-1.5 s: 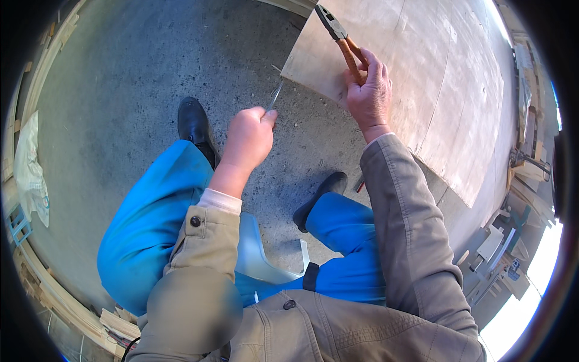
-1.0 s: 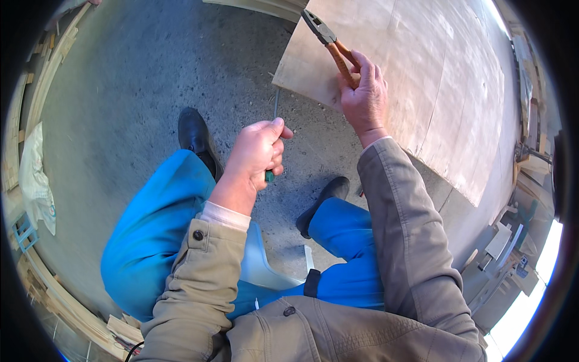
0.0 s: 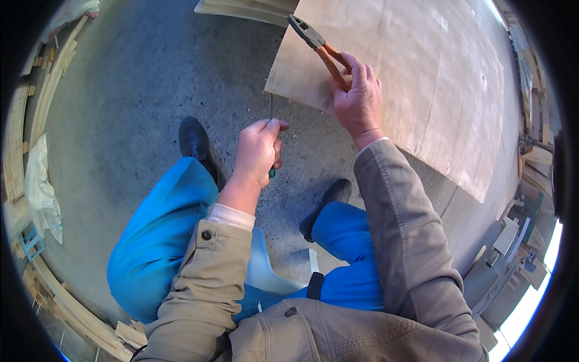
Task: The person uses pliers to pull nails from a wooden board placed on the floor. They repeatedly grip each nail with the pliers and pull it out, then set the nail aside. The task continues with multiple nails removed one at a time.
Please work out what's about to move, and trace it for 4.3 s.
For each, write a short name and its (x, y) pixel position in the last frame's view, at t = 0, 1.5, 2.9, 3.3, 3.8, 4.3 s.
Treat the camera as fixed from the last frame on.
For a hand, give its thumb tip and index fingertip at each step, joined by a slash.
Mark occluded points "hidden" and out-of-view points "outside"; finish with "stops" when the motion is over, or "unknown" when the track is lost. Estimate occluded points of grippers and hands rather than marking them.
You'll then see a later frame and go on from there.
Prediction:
green-handled screwdriver: (271, 134) (257, 107) (252, 93) (253, 91) (253, 127) (241, 147)
left hand: (275, 120)/(287, 128) (264, 109)/(260, 116) (266, 85)/(271, 75) (271, 89)/(272, 85) (266, 115)/(263, 111) (256, 139)/(250, 138)

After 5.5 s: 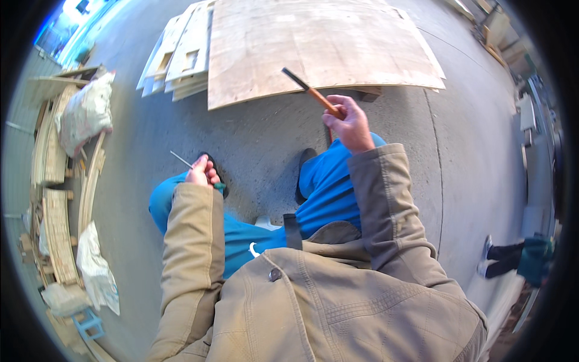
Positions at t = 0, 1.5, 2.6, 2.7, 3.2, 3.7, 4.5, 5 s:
orange-handled pliers: (314, 93) (320, 112) (312, 89) (312, 88) (307, 87) (301, 85) (293, 82) (294, 80)
green-handled screwdriver: (196, 169) (225, 67) (213, 64) stops
left hand: (201, 155)/(205, 155) (234, 54)/(237, 54) (221, 51)/(228, 52) stops
right hand: (322, 115)/(327, 99) (319, 131)/(320, 124) (327, 89)/(325, 86) (326, 88)/(325, 84) (321, 84)/(322, 81) (314, 84)/(315, 82) (304, 80)/(307, 81) (301, 75)/(302, 74)

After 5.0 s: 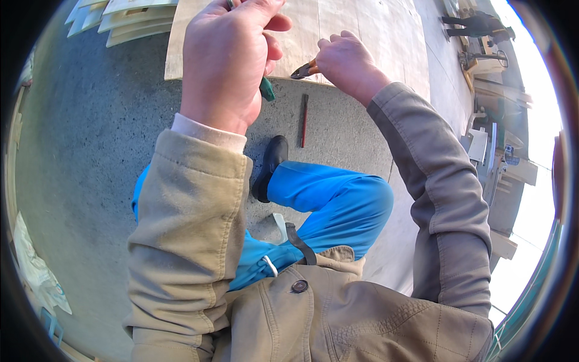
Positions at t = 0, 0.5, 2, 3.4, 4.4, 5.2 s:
orange-handled pliers: (312, 68) (310, 72) (294, 117) (285, 103) (290, 106) (311, 76)
green-handled screwdriver: (237, 22) (235, 22) (275, 27) (281, 34) (295, 35) (273, 31)
left hand: outside/(276, 4) outside/(275, 5) (308, 14)/(304, 21) (311, 24)/(307, 30) (322, 29)/(316, 34) (306, 21)/(302, 29)
right hand: (326, 67)/(326, 65) (325, 71)/(329, 71) (295, 153)/(283, 137) (279, 138)/(280, 125) (286, 144)/(285, 131) (299, 114)/(323, 82)

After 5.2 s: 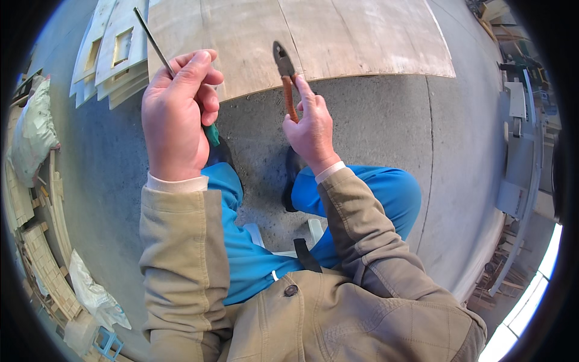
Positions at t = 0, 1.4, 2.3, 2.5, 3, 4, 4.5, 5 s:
orange-handled pliers: (288, 80) (286, 89) (292, 75) (281, 98) (287, 84) (319, 78) (271, 126) (270, 118)
left hand: (199, 53)/(209, 57) (212, 53)/(219, 58) (207, 53)/(216, 58) stops
right hand: (292, 121)/(301, 81) (285, 125)/(297, 88) (289, 118)/(305, 79) (286, 125)/(295, 87) (289, 122)/(300, 83) (300, 118)/(311, 88) (276, 159)/(256, 143) (275, 147)/(253, 132)

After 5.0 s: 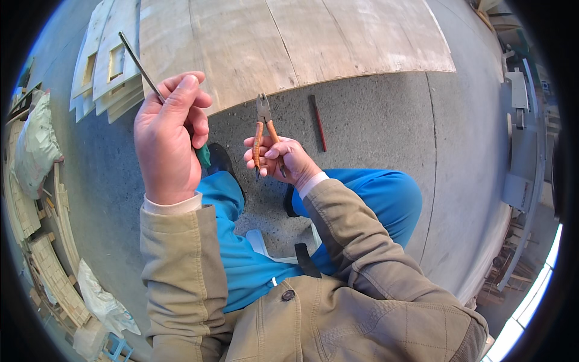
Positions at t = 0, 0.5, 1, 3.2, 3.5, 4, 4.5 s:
right hand: (271, 156)/(248, 142) (273, 148)/(253, 139) (273, 140)/(256, 137) (262, 135)/(258, 142) (268, 139)/(256, 144) (269, 134)/(257, 141) (259, 135)/(251, 141)

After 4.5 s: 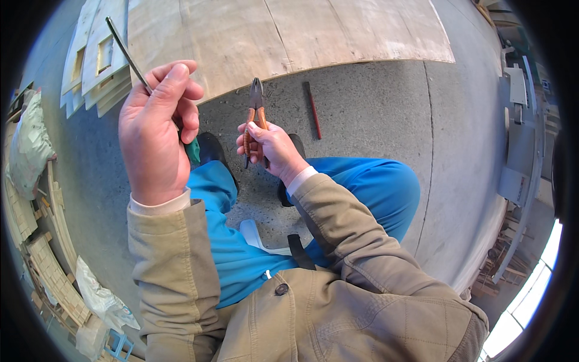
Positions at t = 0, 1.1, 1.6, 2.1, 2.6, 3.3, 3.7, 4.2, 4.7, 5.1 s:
orange-handled pliers: (256, 113) (256, 115) (257, 113) (252, 114) (257, 113) (259, 113) (277, 110) (310, 52) (298, 58) (295, 59)
green-handled screwdriver: (153, 94) hidden (155, 96) (159, 93) (167, 90) (164, 88) (158, 88) (131, 107) (116, 123) (118, 124)
right hand: (251, 123)/(242, 129) (252, 125)/(238, 134) (257, 120)/(238, 128) (247, 125)/(232, 132) (251, 127)/(244, 135) (254, 127)/(242, 132) (276, 129)/(273, 129) (331, 47)/(319, 33) (314, 49)/(301, 39) (311, 46)/(302, 42)

